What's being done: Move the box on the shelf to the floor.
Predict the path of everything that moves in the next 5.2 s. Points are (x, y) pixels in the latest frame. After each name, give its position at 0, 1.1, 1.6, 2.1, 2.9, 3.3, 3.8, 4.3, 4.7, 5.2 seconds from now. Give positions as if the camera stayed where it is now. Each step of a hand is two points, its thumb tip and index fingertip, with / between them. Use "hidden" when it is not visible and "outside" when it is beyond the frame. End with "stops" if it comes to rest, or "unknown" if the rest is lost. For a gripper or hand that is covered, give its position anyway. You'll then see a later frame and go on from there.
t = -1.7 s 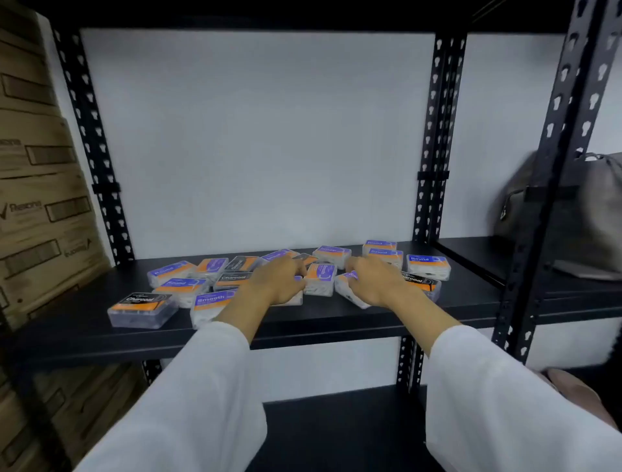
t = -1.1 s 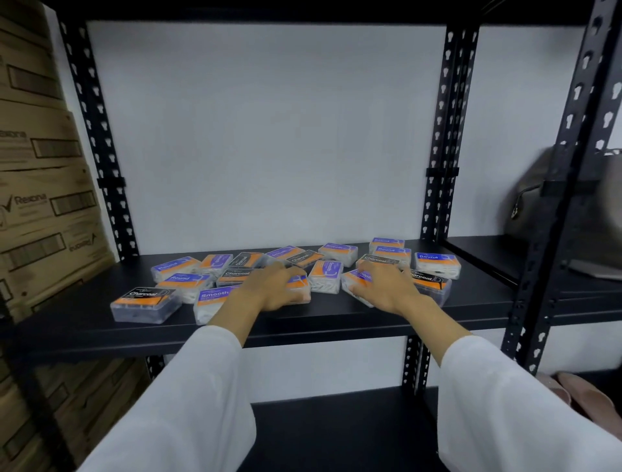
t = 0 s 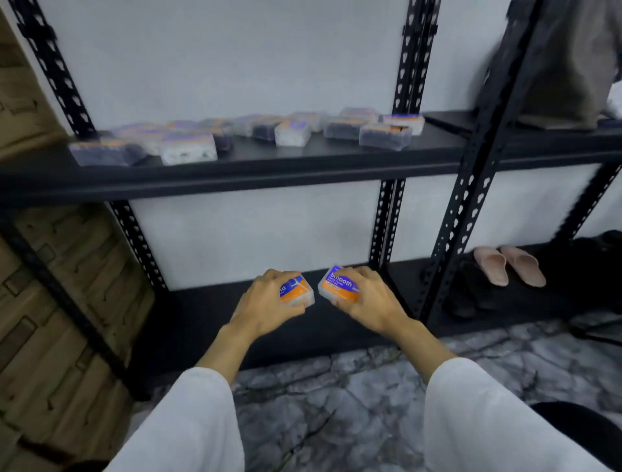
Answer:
blue and orange Round floss box: (295, 291) (303, 387) (303, 382) (298, 389) stops
purple and orange Smooth floss box: (339, 285) (331, 388) (328, 384) (329, 390) stops
purple and orange Smooth floss box: (188, 148) (188, 148) (188, 148) (188, 148) (188, 148) (188, 148) (192, 142) (209, 142) (211, 141) (217, 146)
left hand: (307, 308)/(299, 277) (309, 397)/(305, 375) (302, 383)/(304, 372) (299, 324)/(300, 322) (253, 204)/(251, 205) (194, 135)/(195, 145) (209, 149)/(202, 127) (224, 150)/(216, 128) (220, 150)/(221, 127) (225, 157)/(221, 131)
right hand: (334, 305)/(336, 275) (330, 397)/(331, 372) (331, 383)/(329, 368) (335, 334)/(335, 328) (314, 202)/(314, 197) (276, 139)/(277, 141) (275, 128)/(277, 109) (267, 136)/(268, 135) (265, 137)/(273, 115) (280, 151)/(275, 129)

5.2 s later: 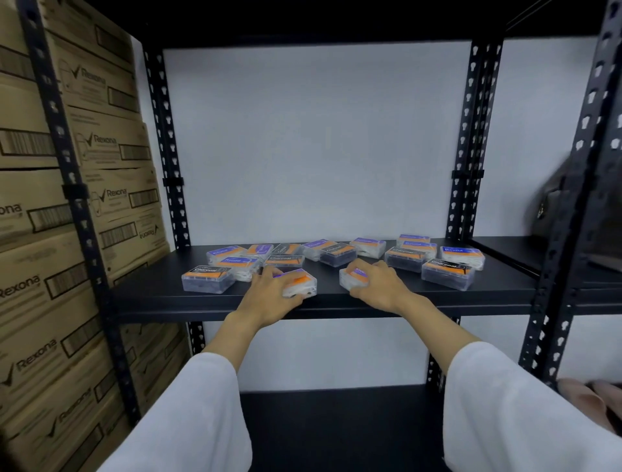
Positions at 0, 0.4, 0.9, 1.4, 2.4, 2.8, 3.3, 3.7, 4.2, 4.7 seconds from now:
purple and orange Smooth floss box: (297, 284) (317, 348) outside outside outside outside stops
purple and orange Smooth floss box: (355, 278) (376, 326) outside outside outside outside stops
left hand: (304, 295)/(302, 271) (326, 377)/(322, 338) outside/(353, 468) outside outside outside (355, 420)/(353, 412) (383, 349)/(381, 346) (403, 283)/(405, 286) (414, 269)/(414, 249)
right hand: (351, 291)/(347, 270) (382, 360)/(370, 329) outside/(400, 467) outside outside outside (427, 424)/(422, 405) (448, 350)/(444, 336) (459, 283)/(456, 283) (440, 273)/(438, 263)

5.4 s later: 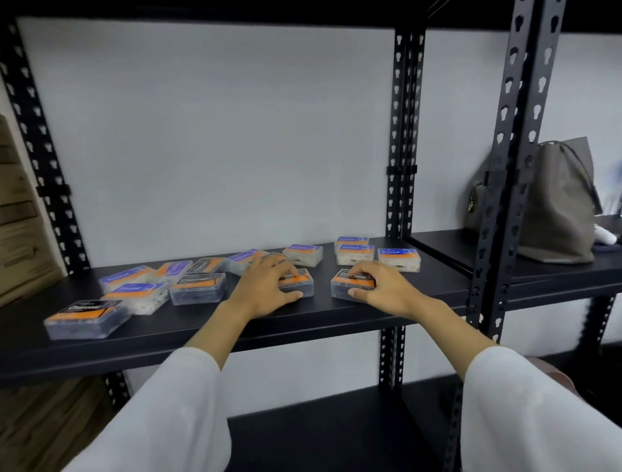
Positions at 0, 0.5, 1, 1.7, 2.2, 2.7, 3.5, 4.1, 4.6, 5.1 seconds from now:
black and orange Charcoal floss box: (295, 283) (290, 289) (283, 349) outside outside outside outside stops
black and orange Charcoal floss box: (351, 285) (341, 290) (346, 343) outside outside outside outside stops
left hand: (301, 290)/(297, 274) (298, 298)/(297, 277) (288, 377)/(283, 334) outside outside outside outside (132, 412)/(144, 403) (102, 315)/(105, 306) (106, 324)/(94, 297)
right hand: (348, 291)/(347, 277) (335, 298)/(331, 280) (340, 368)/(336, 333) outside outside outside outside (224, 401)/(230, 381) (188, 298)/(189, 289) (187, 298)/(191, 277)

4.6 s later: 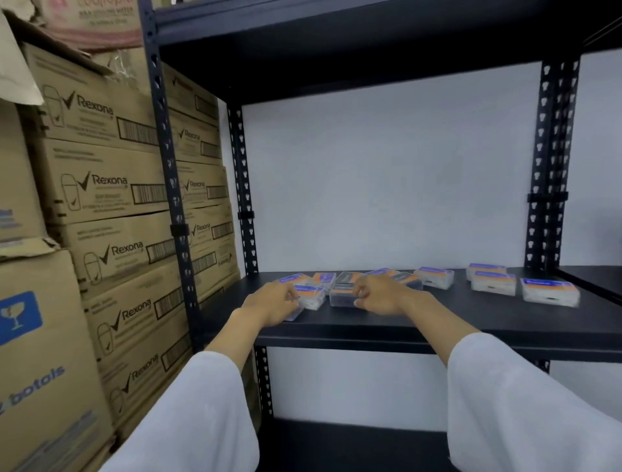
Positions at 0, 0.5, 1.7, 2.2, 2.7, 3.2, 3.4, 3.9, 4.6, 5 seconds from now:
black and orange Charcoal floss box: (290, 309) (286, 306) (310, 348) outside outside outside outside outside outside hidden
black and orange Charcoal floss box: (345, 295) (343, 295) (375, 331) outside outside outside outside outside stops
left hand: (301, 303)/(299, 298) (297, 311)/(284, 291) (319, 361)/(312, 329) outside outside outside outside outside outside/(405, 459) (422, 405)/(416, 388)
right hand: (355, 300)/(353, 293) (344, 301)/(345, 285) (363, 346)/(364, 325) outside outside outside outside outside outside (483, 417)/(477, 407)

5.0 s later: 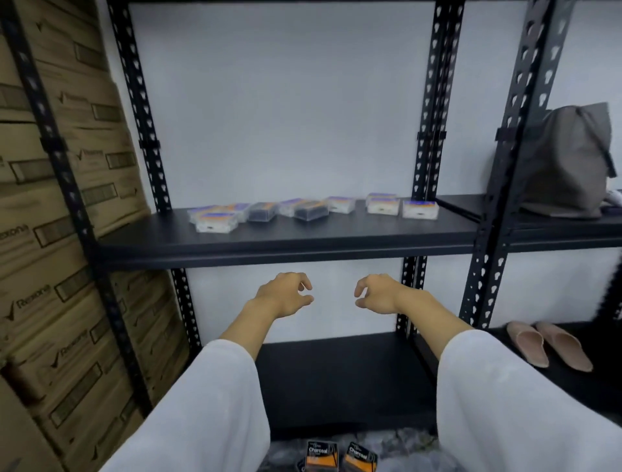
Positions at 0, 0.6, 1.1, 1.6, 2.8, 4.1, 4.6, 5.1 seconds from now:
black and orange Charcoal floss box: (261, 211) (261, 211) (265, 208) (275, 216) (292, 279) (326, 444) (319, 443) (319, 443)
black and orange Charcoal floss box: (311, 210) (311, 210) (307, 209) (311, 215) (346, 263) (358, 444) (363, 441) (363, 441)
left hand: (312, 292)/(310, 283) (295, 218)/(290, 222) (281, 215)/(272, 201) (283, 218)/(273, 211) (299, 295)/(296, 268) (333, 456)/(327, 430) (320, 420)/(320, 419) (341, 361)/(338, 356)
right hand: (357, 296)/(356, 292) (340, 217)/(340, 217) (307, 215)/(308, 199) (306, 219)/(313, 211) (335, 283)/(342, 251) (347, 458)/(354, 433) (372, 431)/(368, 426) (384, 358)/(386, 348)

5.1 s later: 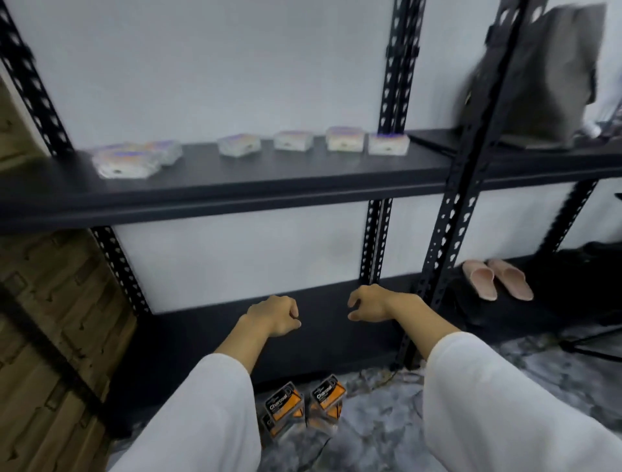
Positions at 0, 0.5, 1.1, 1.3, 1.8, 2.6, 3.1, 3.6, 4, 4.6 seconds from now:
blue and orange Round floss box: (345, 141) (345, 141) (345, 141) (352, 143) (340, 153) (307, 185) (255, 325) (230, 421) (243, 437) (249, 434)
blue and orange Round floss box: (388, 144) (388, 144) (388, 144) (383, 143) (378, 150) (361, 184) (317, 320) (295, 393) (288, 389) (288, 391)
left hand: (300, 322)/(298, 316) (333, 194)/(329, 192) (352, 141)/(353, 131) (353, 144)/(352, 128) (342, 155)/(345, 144) (320, 193)/(310, 168) (262, 346)/(250, 318) (242, 432)/(225, 410) (252, 438)/(237, 433) (255, 435)/(245, 427)
right hand: (347, 314)/(349, 303) (374, 202)/(376, 197) (392, 142)/(390, 134) (385, 146)/(387, 132) (373, 158)/(378, 141) (347, 197)/(360, 169) (310, 342)/(314, 309) (280, 406)/(293, 377) (279, 401)/(288, 374) (281, 406)/(288, 372)

